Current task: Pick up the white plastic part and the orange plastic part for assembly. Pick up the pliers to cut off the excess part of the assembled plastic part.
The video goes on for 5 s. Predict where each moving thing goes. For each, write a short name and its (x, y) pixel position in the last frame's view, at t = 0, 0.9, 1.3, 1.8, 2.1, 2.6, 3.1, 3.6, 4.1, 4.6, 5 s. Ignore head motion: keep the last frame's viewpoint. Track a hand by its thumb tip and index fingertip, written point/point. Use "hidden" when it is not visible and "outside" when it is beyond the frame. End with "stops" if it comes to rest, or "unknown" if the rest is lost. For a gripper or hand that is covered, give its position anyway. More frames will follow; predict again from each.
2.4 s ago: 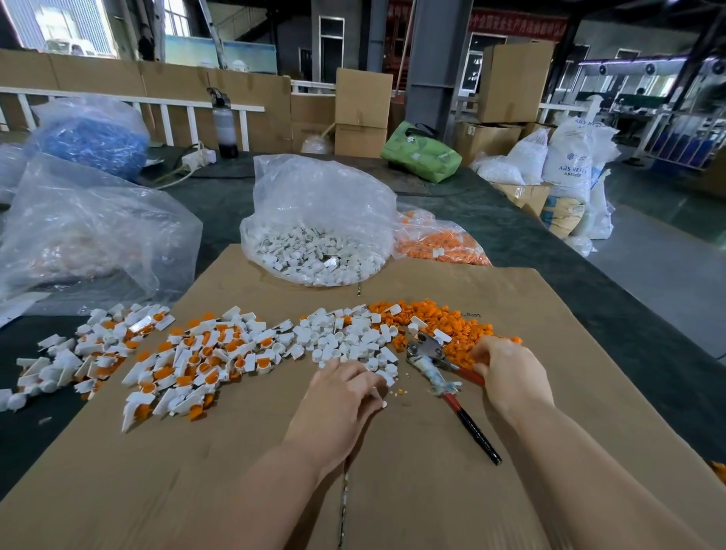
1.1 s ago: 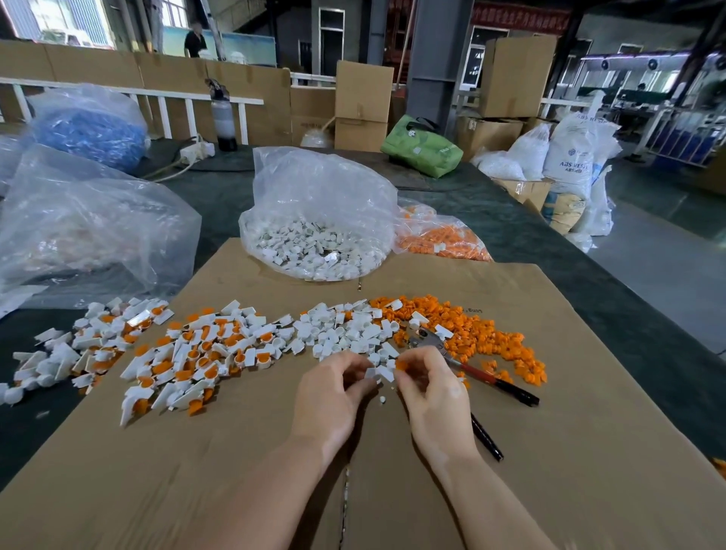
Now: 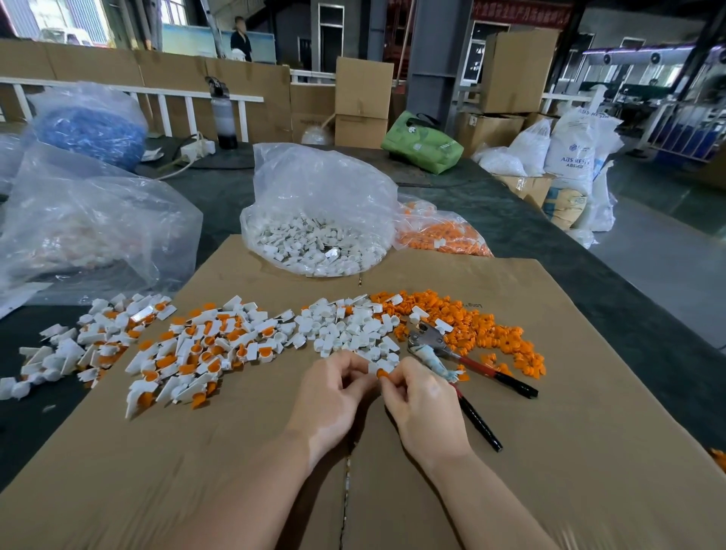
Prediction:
red and black handled pliers: (451, 366) (451, 366) (451, 366) (451, 366) (451, 366) (446, 363) (422, 347) (394, 360) (398, 362) (403, 372) (402, 369)
white plastic part: (371, 372) (367, 361) (370, 364) (369, 364) (371, 363) (368, 353) (357, 336) (345, 324) (346, 325) (352, 335) (350, 334)
orange plastic part: (381, 373) (374, 367) (378, 371) (377, 371) (379, 370) (376, 359) (364, 336) (350, 323) (352, 325) (357, 336) (356, 336)
left hand: (374, 371)/(373, 372) (366, 364)/(370, 363) (369, 367)/(374, 365) (371, 365)/(376, 364) (378, 363)/(373, 367) (371, 351)/(369, 359) (363, 333)/(361, 340) (347, 322)/(346, 329) (351, 324)/(348, 334) (356, 338)/(354, 346) (351, 334)/(353, 343)
right hand: (380, 376)/(393, 389) (372, 380)/(381, 363) (379, 375)/(374, 354) (378, 375)/(373, 358) (379, 375)/(376, 359) (438, 371)/(471, 347) (415, 346)/(430, 367) (392, 387)/(396, 389) (400, 391)/(397, 385) (397, 388)/(406, 384) (387, 395)/(403, 380)

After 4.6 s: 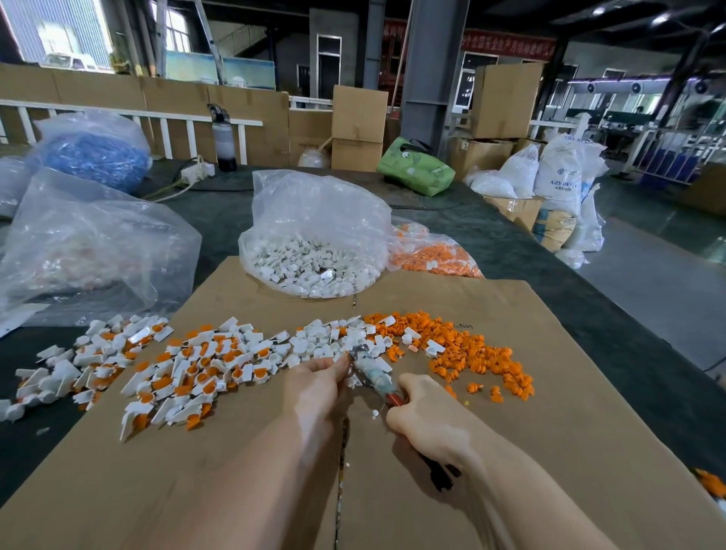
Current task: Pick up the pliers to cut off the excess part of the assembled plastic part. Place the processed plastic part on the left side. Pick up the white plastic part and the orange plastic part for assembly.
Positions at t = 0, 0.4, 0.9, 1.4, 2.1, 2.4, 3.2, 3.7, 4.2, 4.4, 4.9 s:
red and black handled pliers: (390, 394) (389, 391) (420, 383) (439, 385) stops
white plastic part: (345, 356) (343, 355) (348, 370) (363, 390) (362, 393) (364, 398) (257, 359) hidden hidden hidden hidden
orange plastic part: (349, 357) (349, 358) (353, 374) (364, 397) (362, 402) (364, 405) (263, 353) hidden hidden hidden hidden
orange plastic part: hidden hidden hidden hidden hidden hidden hidden (492, 378) (391, 370) (379, 382) (382, 387)
left hand: (349, 360)/(347, 367) (344, 355)/(345, 364) (346, 362)/(352, 366) (356, 378)/(368, 372) (370, 404)/(374, 375) (375, 407)/(376, 377) (269, 365)/(278, 358) (312, 369)/(316, 359) (361, 381)/(365, 374) (357, 384)/(355, 386) (354, 389)/(365, 360)
right hand: (388, 409)/(397, 405) (378, 416)/(394, 401) (399, 394)/(435, 379) (379, 406)/(369, 394) (374, 407)/(368, 400) (375, 407)/(378, 409) (399, 398)/(390, 391) (501, 382)/(505, 387) (394, 365)/(392, 368) (384, 382)/(375, 372) (388, 386)/(378, 374)

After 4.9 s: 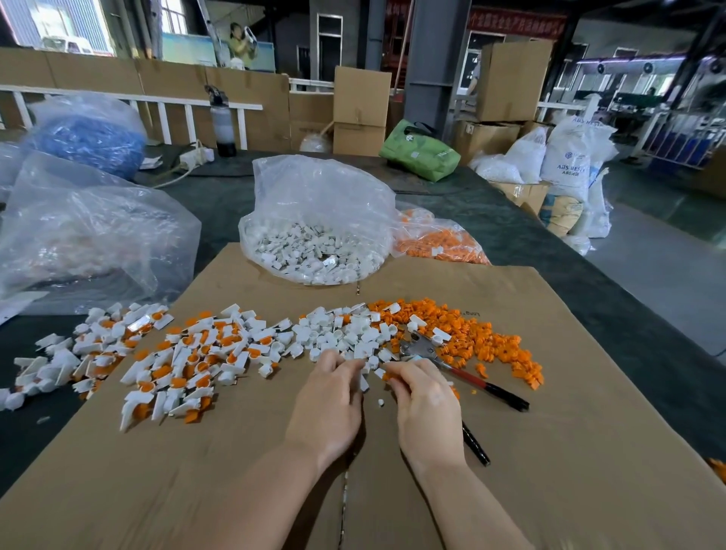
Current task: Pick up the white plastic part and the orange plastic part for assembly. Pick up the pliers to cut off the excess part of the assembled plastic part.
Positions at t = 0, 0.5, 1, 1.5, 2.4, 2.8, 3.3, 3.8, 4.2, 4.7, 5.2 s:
red and black handled pliers: (450, 373) (450, 373) (450, 373) (450, 373) (450, 373) (450, 373) (436, 372) (399, 383) (393, 378) (393, 376) (442, 374)
white plastic part: (362, 382) (360, 368) (372, 378) (364, 371) (363, 373) (362, 370) (358, 364) (347, 343) (342, 339) (343, 344) (353, 372)
orange plastic part: (387, 375) (375, 372) (377, 382) (372, 377) (372, 379) (371, 377) (368, 369) (357, 345) (349, 338) (350, 344) (360, 380)
left hand: (359, 377)/(369, 348) (367, 367)/(375, 359) (376, 379)/(377, 378) (363, 371)/(370, 361) (369, 371)/(372, 365) (366, 367)/(366, 359) (362, 361)/(365, 356) (355, 342)/(354, 340) (348, 339)/(351, 337) (349, 344)/(351, 341) (349, 361)/(360, 353)
right hand: (394, 375)/(383, 363) (377, 373)/(380, 378) (379, 382)/(390, 399) (373, 383)/(376, 368) (375, 380)/(368, 363) (392, 377)/(398, 355) (427, 374)/(452, 362) (391, 356)/(402, 400) (383, 357)/(389, 399) (377, 362)/(397, 393) (429, 373)/(455, 359)

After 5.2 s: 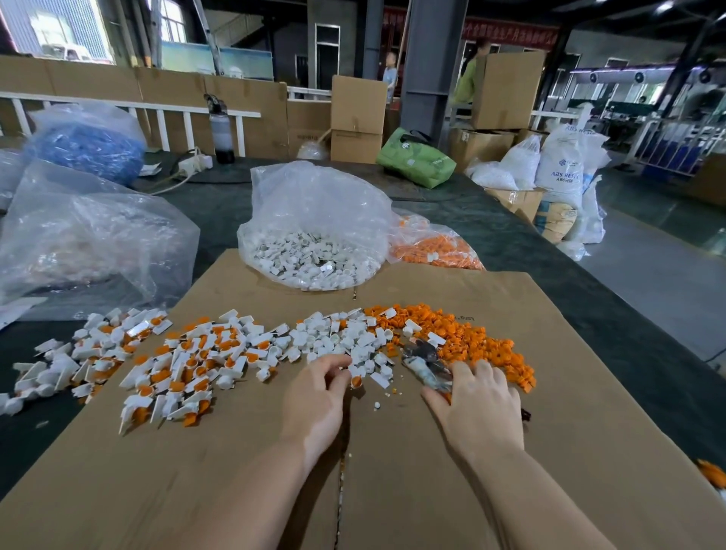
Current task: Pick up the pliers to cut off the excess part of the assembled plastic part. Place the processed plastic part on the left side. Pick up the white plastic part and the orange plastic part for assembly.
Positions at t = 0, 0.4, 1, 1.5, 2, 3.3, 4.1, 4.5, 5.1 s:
white plastic part: (349, 375) (364, 385) (359, 387) (359, 382) (359, 387) hidden hidden hidden hidden
white plastic part: hidden hidden hidden hidden hidden hidden hidden (366, 388) (362, 369)
orange plastic part: hidden hidden hidden hidden hidden (470, 363) (389, 364) (383, 369) (374, 371)
left hand: (345, 365)/(356, 356) (358, 375)/(370, 373) (372, 401)/(374, 379) (371, 400)/(367, 371) (375, 401)/(372, 378) (342, 378)/(355, 361) (386, 390)/(401, 365) (363, 377)/(374, 371) (359, 371)/(365, 368)
right hand: (424, 377)/(450, 362) (375, 396)/(369, 395) (368, 399)/(364, 398) (382, 383)/(372, 383) (370, 394)/(367, 393) (491, 373)/(471, 364) (397, 359)/(391, 361) (390, 369)/(384, 368) (383, 373)/(378, 369)

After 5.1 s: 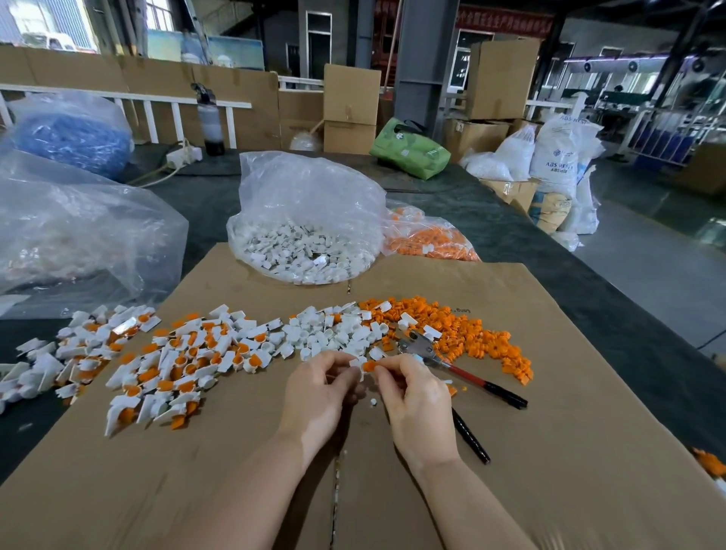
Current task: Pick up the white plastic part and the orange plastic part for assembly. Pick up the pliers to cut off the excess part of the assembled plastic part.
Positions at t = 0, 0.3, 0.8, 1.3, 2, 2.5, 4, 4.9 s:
red and black handled pliers: (446, 373) (446, 373) (446, 373) (446, 373) (446, 373) (433, 373) (386, 376) (437, 376)
white plastic part: (357, 364) (360, 363) (353, 367) (356, 370) (355, 369) (351, 363) (332, 342) (352, 374)
orange plastic part: (369, 366) (371, 369) (361, 371) (362, 374) (363, 376) (361, 370) (339, 343) (352, 385)
left hand: (354, 367)/(360, 363) (359, 369)/(361, 376) (349, 363)/(358, 363) (350, 364)/(362, 359) (354, 366)/(361, 362) (356, 360)/(358, 361) (337, 343)/(344, 341) (348, 366)/(358, 364)
right hand: (378, 368)/(374, 364) (377, 366)/(379, 372) (362, 378)/(364, 377) (365, 379)/(362, 359) (367, 378)/(362, 365) (424, 375)/(459, 350) (368, 361)/(391, 396) (373, 391)/(358, 369)

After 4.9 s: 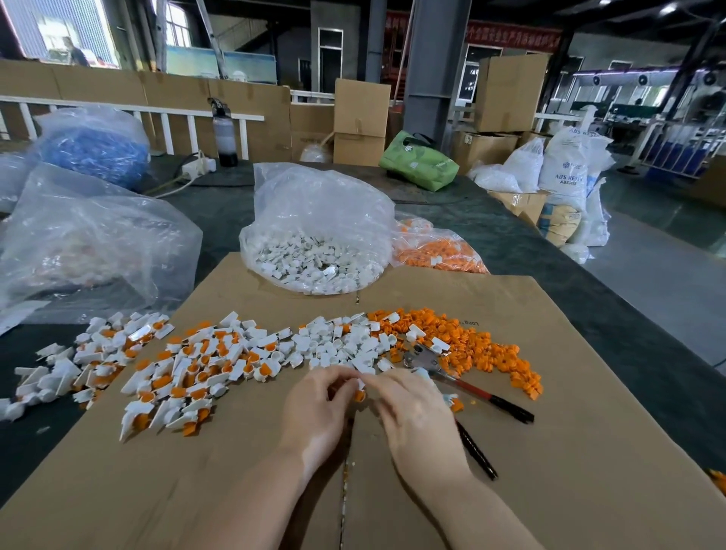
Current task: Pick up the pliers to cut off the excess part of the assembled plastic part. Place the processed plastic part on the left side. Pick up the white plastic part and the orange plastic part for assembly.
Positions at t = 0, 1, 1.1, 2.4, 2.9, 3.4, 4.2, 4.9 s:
white plastic part: (360, 386) (364, 397) (364, 397) (365, 397) (355, 385) (245, 361) hidden hidden
orange plastic part: (360, 396) (363, 405) (363, 405) (363, 405) (356, 394) (249, 366) hidden hidden
orange plastic part: hidden hidden hidden hidden hidden hidden (417, 361) (387, 391)
left hand: (356, 377)/(366, 376) (378, 410)/(373, 385) (378, 411)/(372, 388) (375, 414)/(371, 395) (364, 396)/(362, 376) (267, 374)/(269, 357) (325, 377)/(345, 359) (380, 390)/(376, 385)
right hand: (380, 402)/(366, 380) (371, 410)/(373, 409) (372, 412)/(375, 410) (373, 410)/(377, 412) (375, 400)/(367, 396) (463, 375)/(448, 363) (425, 362)/(412, 340) (392, 398)/(389, 396)

